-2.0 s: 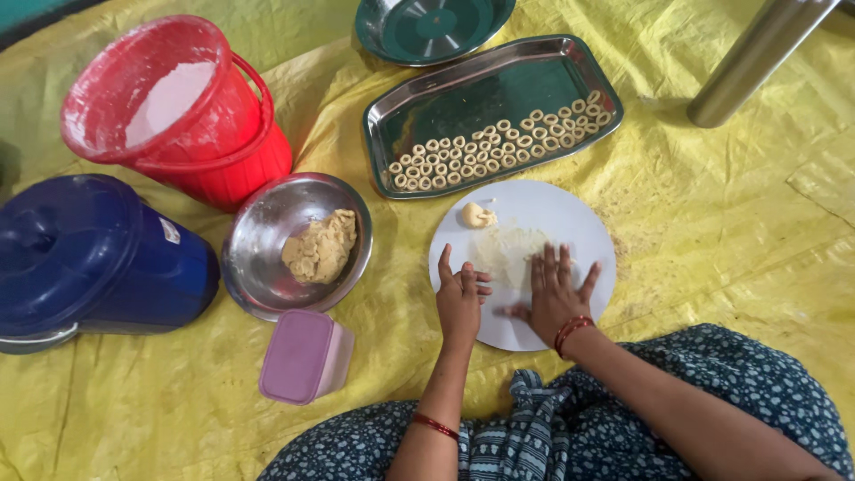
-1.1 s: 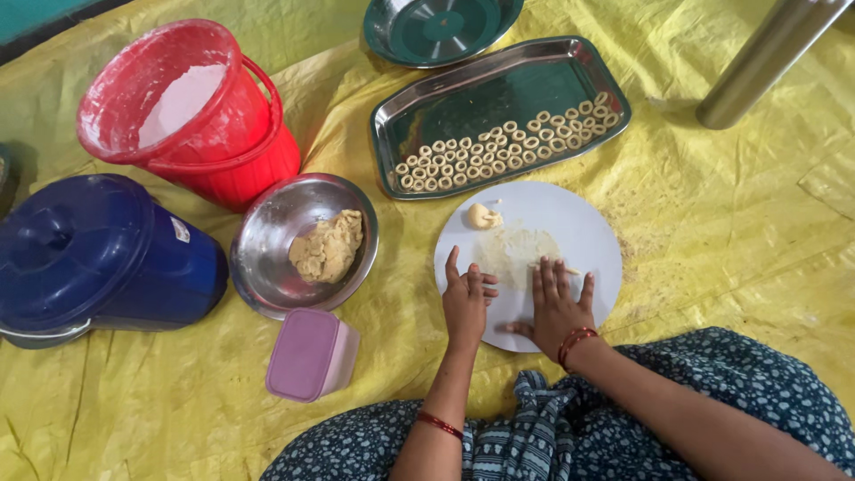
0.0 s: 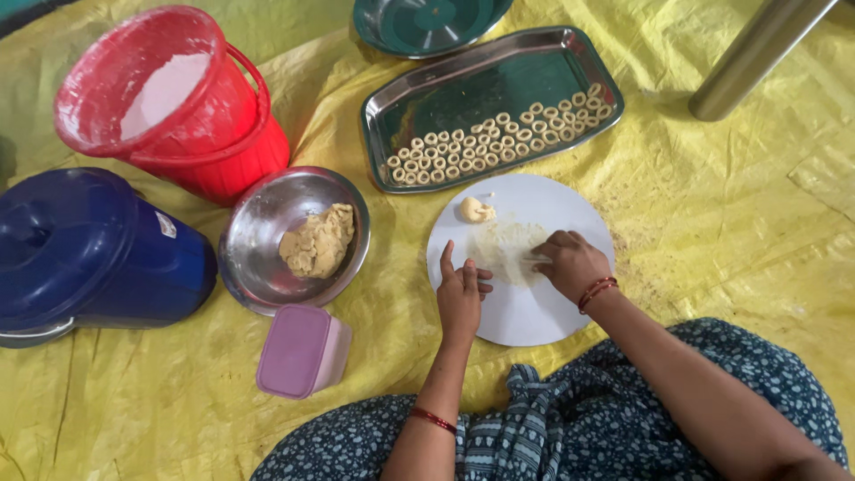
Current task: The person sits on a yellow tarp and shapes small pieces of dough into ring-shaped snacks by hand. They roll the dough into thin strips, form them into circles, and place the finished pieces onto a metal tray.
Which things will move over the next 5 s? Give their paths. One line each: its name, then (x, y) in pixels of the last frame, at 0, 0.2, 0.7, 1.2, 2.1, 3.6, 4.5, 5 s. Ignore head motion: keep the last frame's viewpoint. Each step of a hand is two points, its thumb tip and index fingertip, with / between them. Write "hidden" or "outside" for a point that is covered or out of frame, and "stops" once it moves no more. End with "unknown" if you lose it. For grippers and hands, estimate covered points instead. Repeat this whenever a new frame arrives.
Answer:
thin dough strip / ring: (537, 258) (529, 257) (510, 247) (509, 247) (503, 258) (507, 251) (499, 253) (495, 259)
left hand: (471, 259)/(451, 242) (470, 259)/(453, 242) (471, 258)/(454, 242) (471, 258)/(453, 241) (470, 258)/(454, 242) (450, 257)/(443, 244) stops
right hand: (537, 267)/(536, 255) (528, 260)/(529, 256) (508, 304)/(535, 251) (502, 305)/(532, 251) (499, 316)/(523, 257) (494, 297)/(514, 242) (499, 300)/(510, 244) (499, 305)/(515, 246)

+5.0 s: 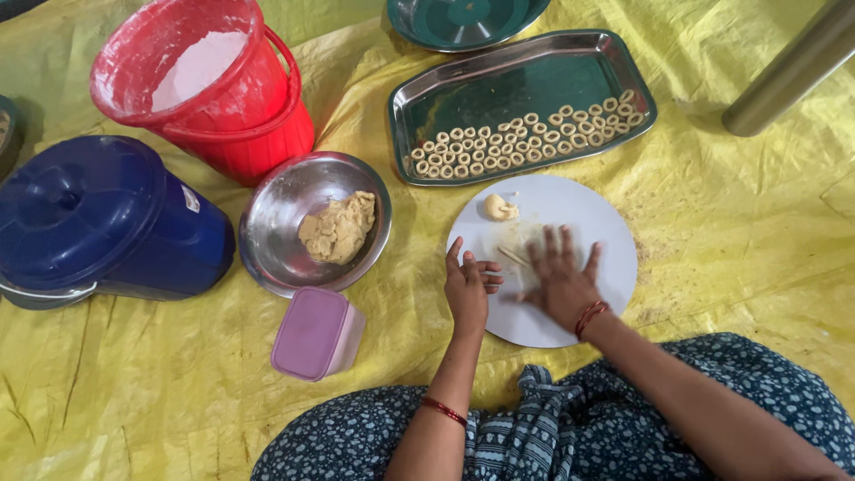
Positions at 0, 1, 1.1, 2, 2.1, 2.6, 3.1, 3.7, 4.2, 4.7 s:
thin dough strip / ring: (514, 257) (521, 255) (519, 251) (520, 247) (520, 246) (520, 244) (520, 241) (511, 251) (514, 251) (505, 272)
left hand: (467, 252)/(462, 240) (467, 252)/(462, 239) (467, 251)/(462, 239) (466, 252)/(461, 240) (464, 253)/(460, 241) (464, 255)/(460, 243) (464, 253)/(460, 241) (464, 256)/(458, 246) (480, 269)/(477, 260) (497, 267)/(495, 260)
right hand: (516, 302)/(536, 245) (528, 282)/(539, 231) (517, 296)/(532, 243) (512, 303)/(518, 252) (510, 303)/(515, 252) (518, 291)/(530, 238) (515, 293)/(531, 239) (525, 282)/(532, 234) (531, 267)/(535, 265) (525, 280)/(528, 276)

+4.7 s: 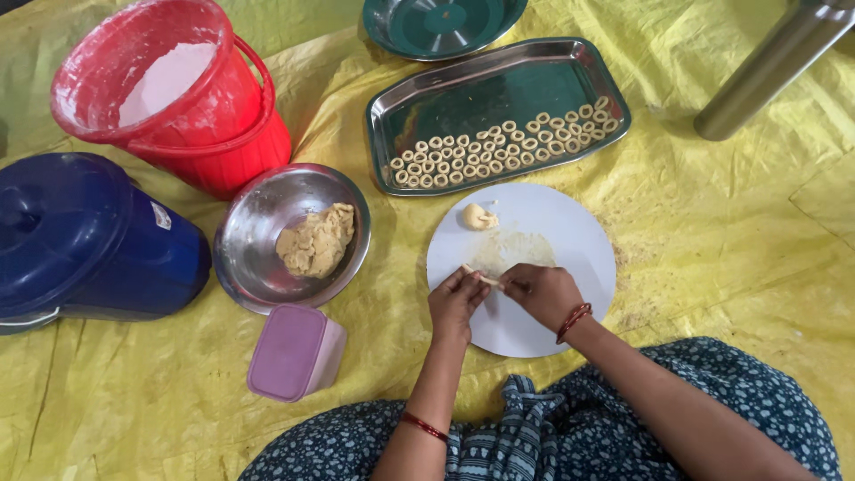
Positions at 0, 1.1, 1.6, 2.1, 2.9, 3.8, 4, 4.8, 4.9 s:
thin dough strip / ring: (485, 279) (498, 272) (505, 277) (511, 295) (515, 307) (504, 290) (502, 286) (499, 285) (476, 270)
left hand: (477, 274)/(474, 267) (489, 266)/(495, 265) (497, 273)/(499, 267) (503, 286)/(488, 260) (509, 306)/(500, 276) (498, 288)/(485, 266) (495, 286)/(485, 267) (492, 285)/(480, 262) (471, 267)/(459, 243)
right hand: (504, 287)/(507, 282) (508, 273)/(507, 265) (509, 278)/(508, 265) (513, 285)/(506, 274) (522, 275)/(518, 263) (550, 266)/(535, 251) (544, 266)/(530, 253) (512, 278)/(505, 265) (516, 274)/(512, 266)

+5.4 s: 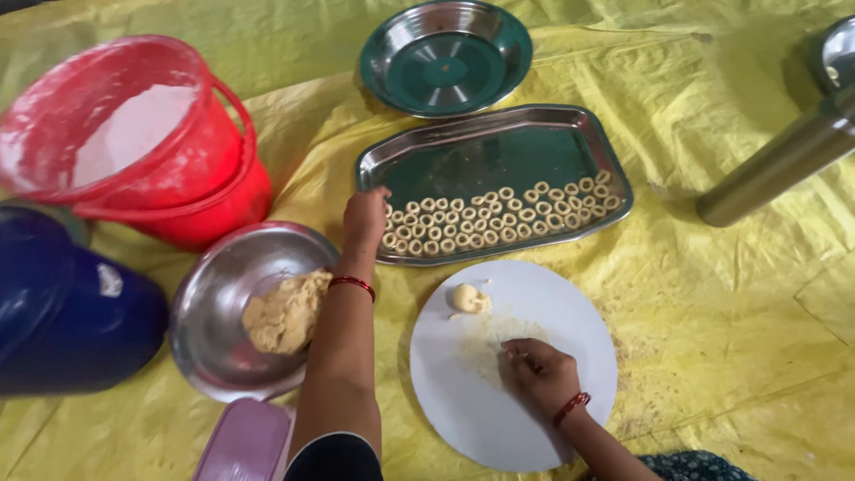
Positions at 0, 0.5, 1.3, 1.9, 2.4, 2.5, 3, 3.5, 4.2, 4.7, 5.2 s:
small dough ball: (469, 299) (469, 299) (469, 299) (469, 299) (478, 305) (480, 306) (479, 274) (465, 327) (594, 350) (546, 326) hidden
left hand: (383, 204)/(390, 196) (378, 205)/(386, 194) (373, 219)/(381, 192) (381, 233)/(386, 218) (487, 321)/(494, 298) (478, 312)/(483, 291) (477, 284)/(477, 276) (471, 337)/(465, 323) (654, 415)/(636, 365) (498, 387)/(503, 372) (468, 358)/(465, 340)
right hand: (512, 359)/(509, 353) (509, 359)/(504, 351) (507, 361)/(503, 354) (507, 363)/(500, 352) (509, 363)/(500, 353) (509, 362)/(500, 354) (507, 361)/(503, 353) (513, 358)/(505, 347) (608, 305)/(594, 336) (566, 314)/(545, 298) (498, 382)/(481, 347)

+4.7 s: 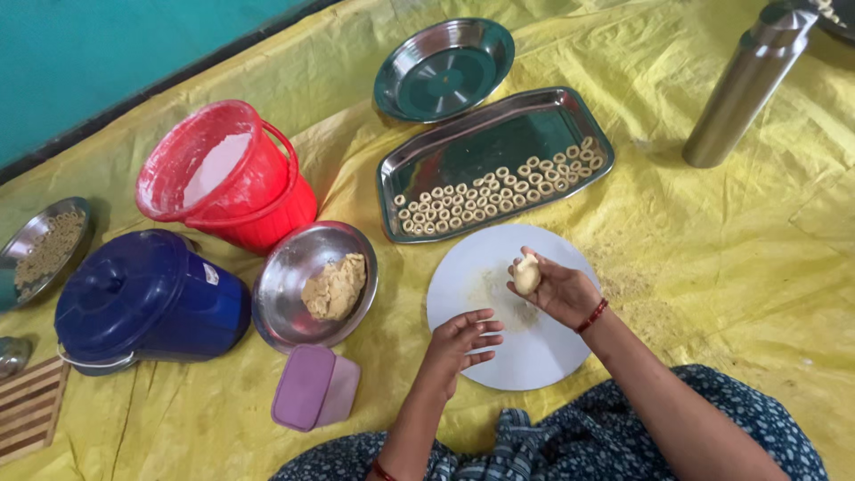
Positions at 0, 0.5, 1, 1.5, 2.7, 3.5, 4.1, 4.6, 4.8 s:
small dough ball: (526, 274) hidden hidden hidden hidden (538, 303) hidden hidden hidden
left hand: (480, 325)/(489, 315) (463, 310)/(462, 298) (488, 355)/(450, 306) (487, 356)/(446, 310) (484, 360)/(444, 306) (489, 354)/(447, 302) (485, 352)/(442, 298) (485, 336)/(440, 292) (481, 352)/(435, 300)
right hand: (542, 260)/(525, 251) (494, 330)/(476, 301) (453, 288)/(457, 244) (497, 336)/(482, 315) (489, 331)/(483, 277) (521, 306)/(523, 298) (453, 255)/(456, 210) (495, 361)/(495, 306) (472, 249)/(499, 213)

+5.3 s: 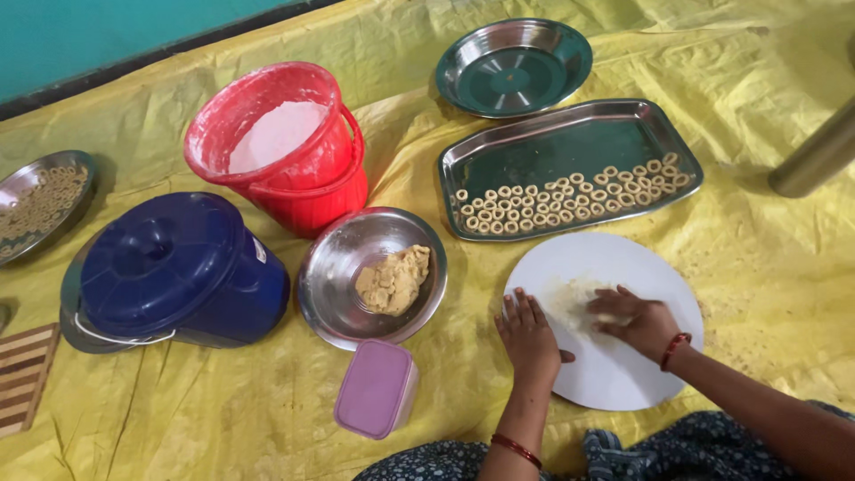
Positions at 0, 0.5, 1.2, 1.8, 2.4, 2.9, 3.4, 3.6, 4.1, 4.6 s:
small dough ball: hidden hidden (604, 336) (581, 297) hidden hidden hidden hidden (614, 318) (576, 293)
right hand: (591, 327)/(584, 303) (583, 286)/(613, 245) (603, 402)/(593, 334) (547, 307)/(538, 270) (597, 340)/(591, 295) (580, 306)/(604, 259) (568, 233)/(594, 199) (566, 309)/(562, 283) (596, 325)/(631, 266) (563, 290)/(581, 240)

